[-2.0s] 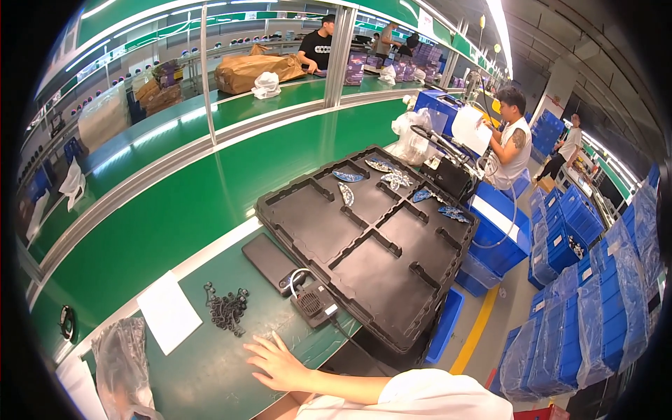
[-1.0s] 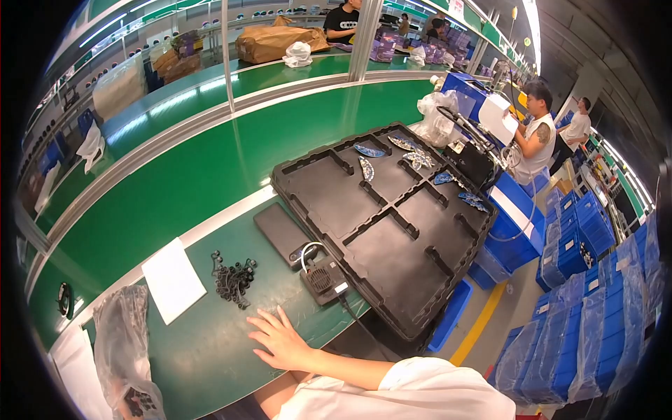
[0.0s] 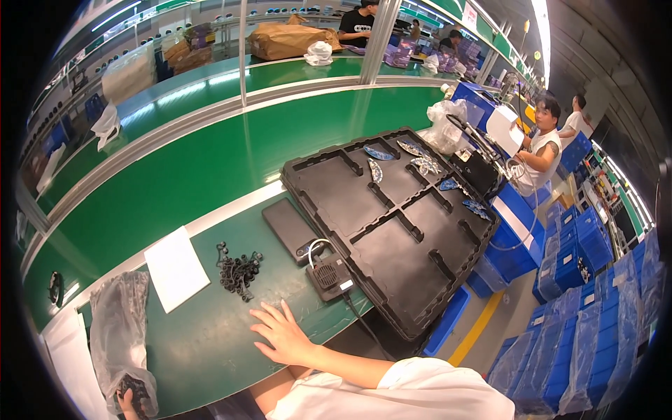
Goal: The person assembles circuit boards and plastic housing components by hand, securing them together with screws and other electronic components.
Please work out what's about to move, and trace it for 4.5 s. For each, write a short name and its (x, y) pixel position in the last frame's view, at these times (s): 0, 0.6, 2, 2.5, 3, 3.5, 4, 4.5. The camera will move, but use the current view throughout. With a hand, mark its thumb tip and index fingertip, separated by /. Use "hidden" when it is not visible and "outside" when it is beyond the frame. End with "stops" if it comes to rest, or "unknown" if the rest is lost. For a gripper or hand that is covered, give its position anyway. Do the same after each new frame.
bunch of small black plastic button pieces: (132, 391) (140, 395) outside (236, 347) (243, 253) (245, 257) (245, 260) (240, 268)
left hand: (125, 387)/(126, 382) (141, 405)/(132, 390) outside (233, 355)/(239, 334) (249, 266)/(231, 249) (242, 262)/(226, 247) (233, 265)/(231, 251) (268, 330)/(227, 305)

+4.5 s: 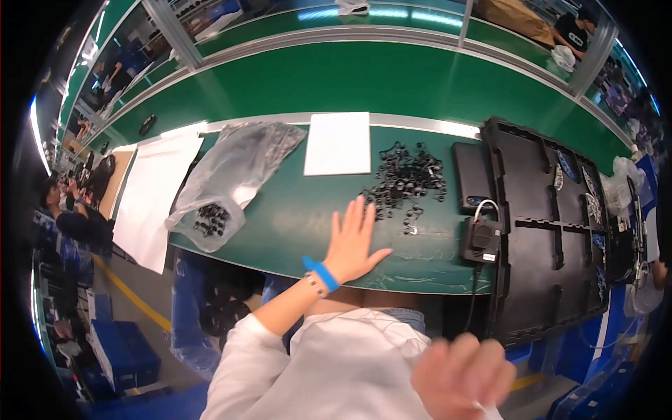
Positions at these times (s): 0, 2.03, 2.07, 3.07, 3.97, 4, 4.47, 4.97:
black plastic ring housing: hidden hidden hidden (291, 279) (330, 179) stops
black plastic ring housing: hidden hidden hidden (251, 264) (264, 220) (270, 226) (284, 229) (284, 229)
left hand: (386, 249)/(368, 202) (308, 240)/(298, 222) (304, 244)/(293, 226) (263, 319)/(260, 278) (250, 230)/(248, 214) (250, 237)/(250, 221) (245, 272)/(223, 258) (255, 315)/(244, 306)
right hand: (464, 408)/(469, 388) (360, 260)/(350, 268) (360, 261)/(350, 268) outside outside outside outside (334, 416)/(326, 417)

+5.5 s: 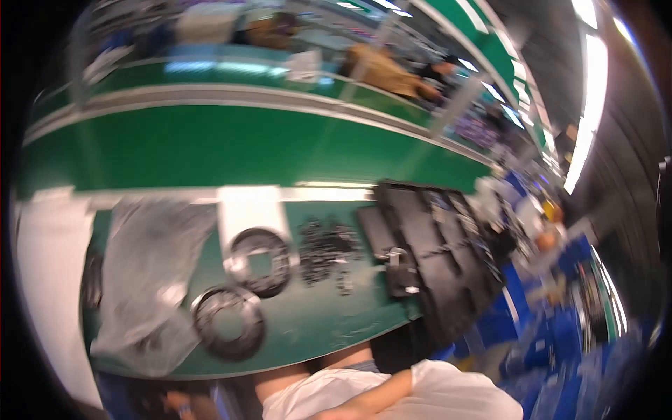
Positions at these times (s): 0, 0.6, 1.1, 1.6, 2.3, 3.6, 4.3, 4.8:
black plastic ring housing: hidden hidden hidden (150, 414) (247, 283) (245, 201) stops
black plastic ring housing: hidden hidden hidden outside (368, 316) (348, 330) (328, 326) (329, 327)
left hand: (184, 368)/(178, 365) (170, 359)/(156, 352) (168, 382)/(150, 379) outside (212, 301)/(218, 276) (206, 295)/(182, 254) (153, 381)/(147, 378) (174, 336)/(165, 331)
right hand: outside outside outside outside/(309, 399) (409, 319)/(376, 311) (354, 364)/(375, 324) (335, 355)/(348, 321) (329, 366)/(349, 330)

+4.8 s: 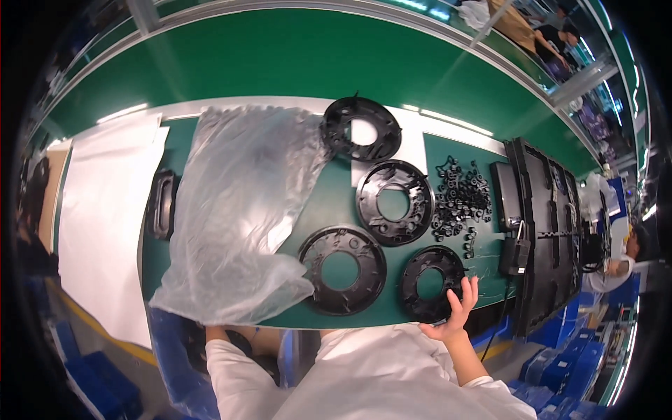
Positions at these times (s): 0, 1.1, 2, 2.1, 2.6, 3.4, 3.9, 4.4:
black plastic ring housing: hidden (175, 382) (442, 252) (406, 220) (291, 168) (264, 173) (294, 180) (294, 180)
black plastic ring housing: hidden (170, 372) (485, 248) (497, 258) (512, 268) (526, 269) (484, 294) (395, 298)
left hand: (243, 260)/(234, 254) (198, 362)/(175, 380) (468, 321)/(460, 287) (440, 309)/(426, 272) (263, 178)/(276, 166) (232, 173)/(238, 168) (440, 312)/(422, 255) (374, 316)/(360, 290)
right hand: (416, 323)/(449, 290) (469, 305)/(503, 271) (504, 280)/(485, 254) (515, 281)/(496, 254) (529, 295)/(515, 266) (545, 290)/(532, 264) (519, 283)/(486, 280) (472, 257)/(466, 242)

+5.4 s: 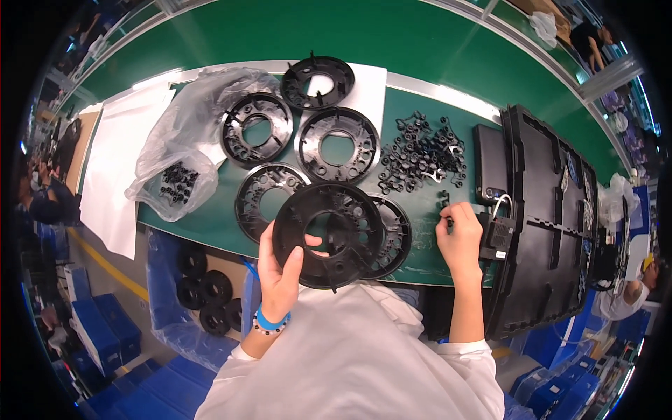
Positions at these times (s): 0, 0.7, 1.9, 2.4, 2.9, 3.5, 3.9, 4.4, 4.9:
black plastic ring housing: (329, 235) (326, 242) (342, 237) (354, 240) (351, 239) (357, 243) (359, 246) (363, 247) (448, 272)
small black plastic button strip: (445, 208) (356, 223) (368, 209) (382, 210) (378, 214) (383, 216) (382, 216) (387, 219) hidden
left hand: (299, 248)/(288, 217) (316, 248)/(296, 215) (319, 254)/(303, 213) (332, 261)/(314, 220) (328, 261)/(309, 222) (335, 265)/(316, 223) (335, 268)/(317, 225) (335, 270)/(317, 224) (371, 288)/(371, 252)
right hand: (446, 220)/(445, 215) (367, 226)/(359, 217) (375, 226)/(375, 211) (381, 223)/(389, 205) (383, 228)/(391, 219) (391, 229)/(388, 219) (386, 241)/(388, 218) (398, 236)/(402, 217) (475, 257)/(476, 232)

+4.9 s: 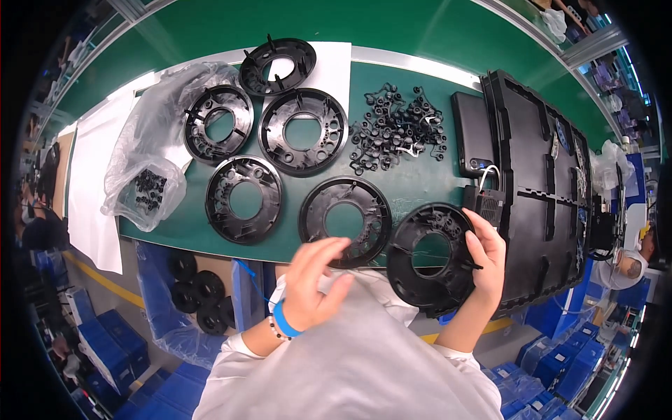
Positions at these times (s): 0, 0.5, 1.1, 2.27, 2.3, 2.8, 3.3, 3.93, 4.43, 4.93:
black plastic ring housing: (344, 222) (324, 216) (326, 228) (324, 241) stops
black plastic ring housing: (433, 255) (415, 225) (403, 218) stops
small black plastic button strip: hidden hidden hidden (353, 165) (354, 166) (343, 216) (343, 195) (316, 212) (318, 211) (322, 212)
left hand: (351, 278)/(346, 240) (339, 260)/(334, 250) (326, 241)/(323, 222) (307, 233)/(289, 203) (307, 233)/(289, 203) (310, 231)/(293, 202) (310, 229)/(296, 205) stops
right hand: (463, 234)/(462, 207) (448, 221)/(450, 199) (397, 165)/(401, 154) (371, 174)/(359, 165) (369, 177)/(358, 166) (347, 226)/(339, 212) (350, 199)/(335, 185) (329, 218)/(327, 208) (332, 210)/(332, 205) (356, 224)/(336, 213)

